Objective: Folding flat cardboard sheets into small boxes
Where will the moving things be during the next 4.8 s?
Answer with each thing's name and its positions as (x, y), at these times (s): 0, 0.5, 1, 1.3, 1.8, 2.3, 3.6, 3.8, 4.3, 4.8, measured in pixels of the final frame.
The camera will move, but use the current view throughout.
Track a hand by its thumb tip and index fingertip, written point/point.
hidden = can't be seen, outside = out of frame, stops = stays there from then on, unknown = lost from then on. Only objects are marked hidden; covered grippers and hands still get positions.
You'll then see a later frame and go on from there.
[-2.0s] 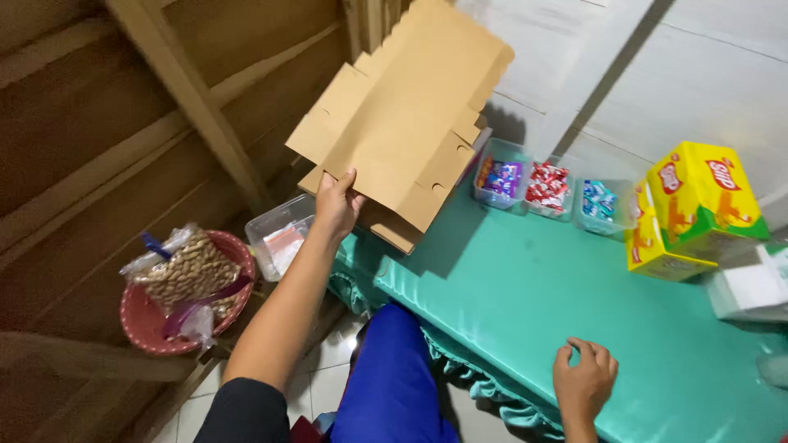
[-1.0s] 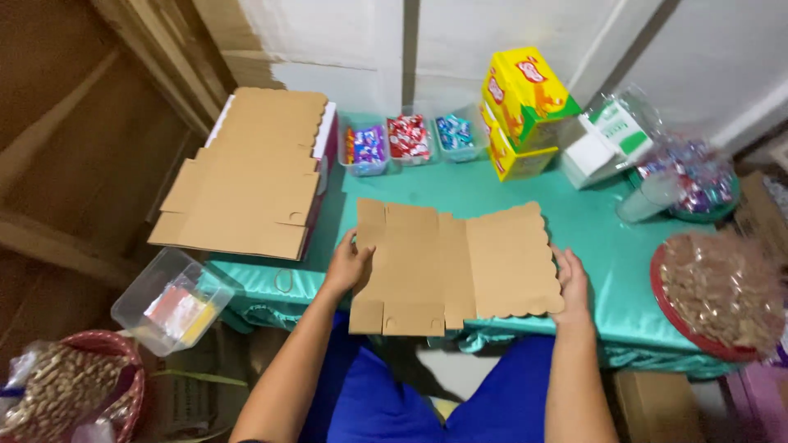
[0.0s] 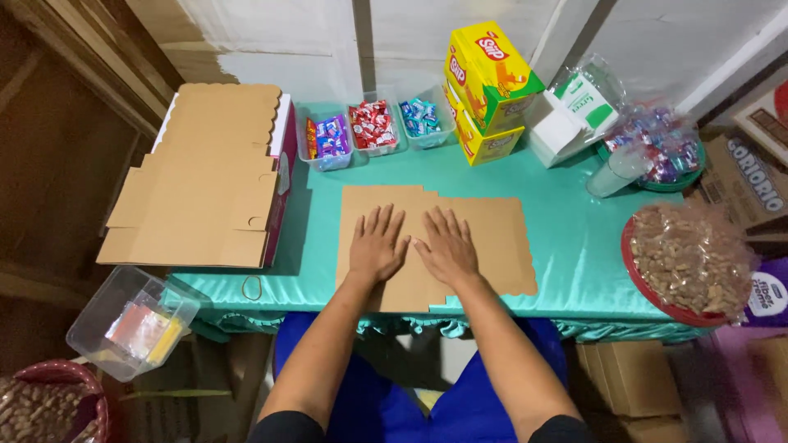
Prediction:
flat brown cardboard box blank: (431, 247) (434, 246) (435, 251) (433, 250) (434, 256) (438, 283) (426, 254) (428, 245) (427, 244) (445, 248)
left hand: (407, 237)/(401, 213) (372, 236)/(358, 211) (391, 268)/(394, 251) (405, 281)/(404, 251) (360, 293)/(360, 260) (346, 322)/(360, 295) (419, 252)/(416, 227) (418, 241)/(415, 217) (386, 244)/(376, 220) (353, 272)/(363, 258)
right hand: (420, 241)/(425, 215) (476, 236)/(498, 212) (462, 243)/(455, 234) (415, 277)/(420, 248) (479, 286)/(496, 254) (520, 325)/(510, 298) (427, 253)/(423, 227) (425, 240)/(424, 216) (466, 236)/(484, 211) (493, 241)/(516, 218)

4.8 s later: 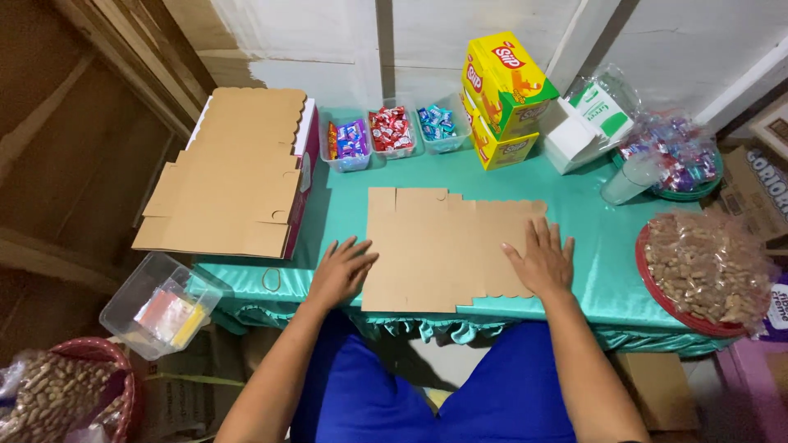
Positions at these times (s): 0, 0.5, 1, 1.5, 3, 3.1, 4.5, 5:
flat brown cardboard box blank: (456, 249) (455, 250) (453, 247) (452, 236) (450, 246) (448, 246) (440, 246) (426, 245)
left hand: (366, 268)/(376, 255) (375, 330)/(385, 288) (367, 300)/(377, 288) (375, 261)/(359, 253) (388, 313)/(402, 282) (389, 309)/(399, 282) (392, 275)/(394, 260) (397, 289)/(406, 277)
right hand: (504, 243)/(527, 222) (424, 299)/(419, 279) (391, 306)/(391, 291) (382, 275)/(388, 238) (436, 313)/(437, 289) (436, 310)/(436, 289) (433, 280)/(432, 276) (439, 309)/(440, 286)

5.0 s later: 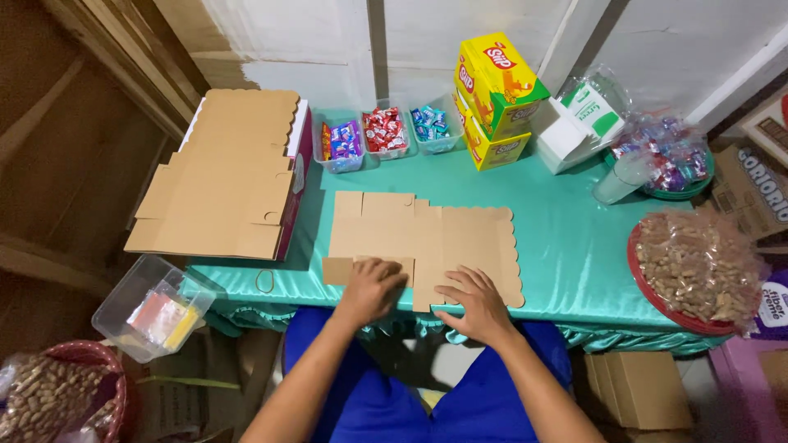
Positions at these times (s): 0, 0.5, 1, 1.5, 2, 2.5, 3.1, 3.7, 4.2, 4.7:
left hand: (394, 293)/(404, 280) (416, 299)/(423, 284) (421, 285)/(423, 271) (420, 285)/(422, 277) (436, 293)/(444, 288) (449, 285)/(449, 283) stops
right hand: (437, 313)/(437, 289) (441, 299)/(441, 287) (433, 281)/(432, 280) (437, 284)/(435, 282) (488, 313)/(487, 291) (491, 285)/(488, 277) (461, 284)/(462, 286) (510, 306)/(508, 289) (514, 286)/(512, 277) (506, 288)/(509, 290)

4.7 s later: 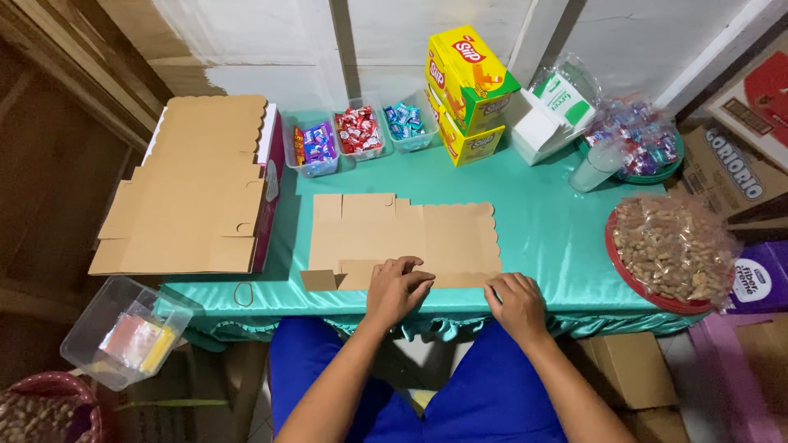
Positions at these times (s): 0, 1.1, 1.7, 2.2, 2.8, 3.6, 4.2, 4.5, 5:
flat brown cardboard box blank: (406, 242) (435, 248) (434, 240) (436, 236) (438, 236) (434, 252) stops
left hand: (429, 286)/(430, 280) (363, 243)/(365, 230) (344, 236)/(337, 221) (338, 238)/(349, 236) (356, 246)/(358, 238) (354, 241)/(354, 234) (365, 230)/(365, 220) (367, 223)/(372, 217) (370, 234)/(371, 232)
right hand: (485, 283)/(489, 285) (424, 251)/(425, 227) (372, 229)/(374, 217) (378, 235)/(370, 230) (372, 249)/(368, 240) (397, 236)/(395, 223) (419, 226)/(423, 211) (425, 225)/(423, 210) (428, 229)/(417, 227)

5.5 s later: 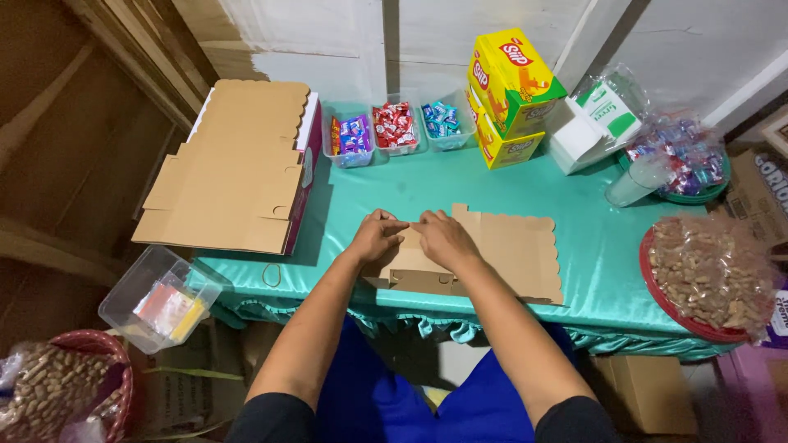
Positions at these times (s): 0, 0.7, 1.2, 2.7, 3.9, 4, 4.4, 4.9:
flat brown cardboard box blank: (463, 255) (451, 251) (439, 251) (439, 255) (408, 250) stops
left hand: (403, 241)/(408, 226) (391, 240)/(398, 226) (400, 226)/(405, 217) (436, 236)/(437, 229) (430, 221)/(431, 209) (430, 216)/(431, 207) (434, 220)/(433, 222) (437, 229)/(436, 224)
right hand: (426, 234)/(416, 230) (469, 234)/(466, 235) (460, 227)/(461, 214) (447, 230)/(447, 228) (482, 229)/(482, 209) (482, 229)/(482, 209) (481, 234)/(482, 219) (482, 232)/(475, 231)

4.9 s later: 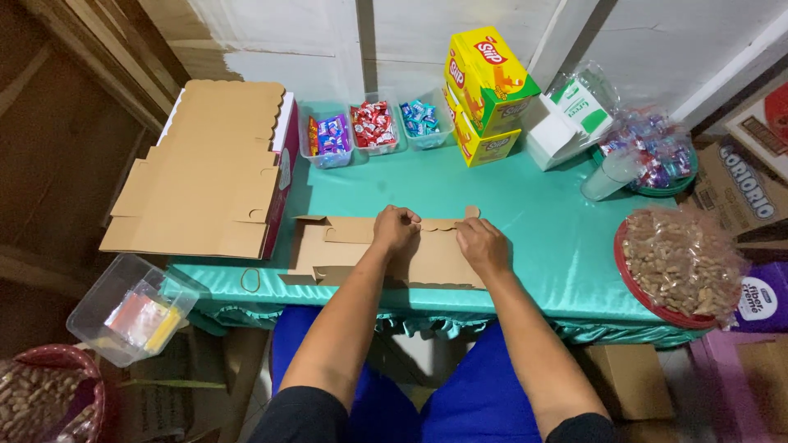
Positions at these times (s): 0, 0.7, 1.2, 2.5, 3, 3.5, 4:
flat brown cardboard box blank: (389, 251) (387, 253) (390, 253) (388, 251) (394, 251) (394, 254) (410, 252)
left hand: (419, 227)/(417, 222) (417, 228)/(418, 225) (418, 229)/(419, 225) (455, 229)/(456, 220) (439, 254)/(444, 236) (331, 276)/(336, 265) (367, 288)/(363, 287)
right hand: (463, 229)/(456, 228) (429, 236)/(423, 228) (468, 230)/(468, 236) (468, 234)/(468, 227) (468, 236)/(469, 223) (443, 282)/(451, 257) (456, 289)/(467, 257)

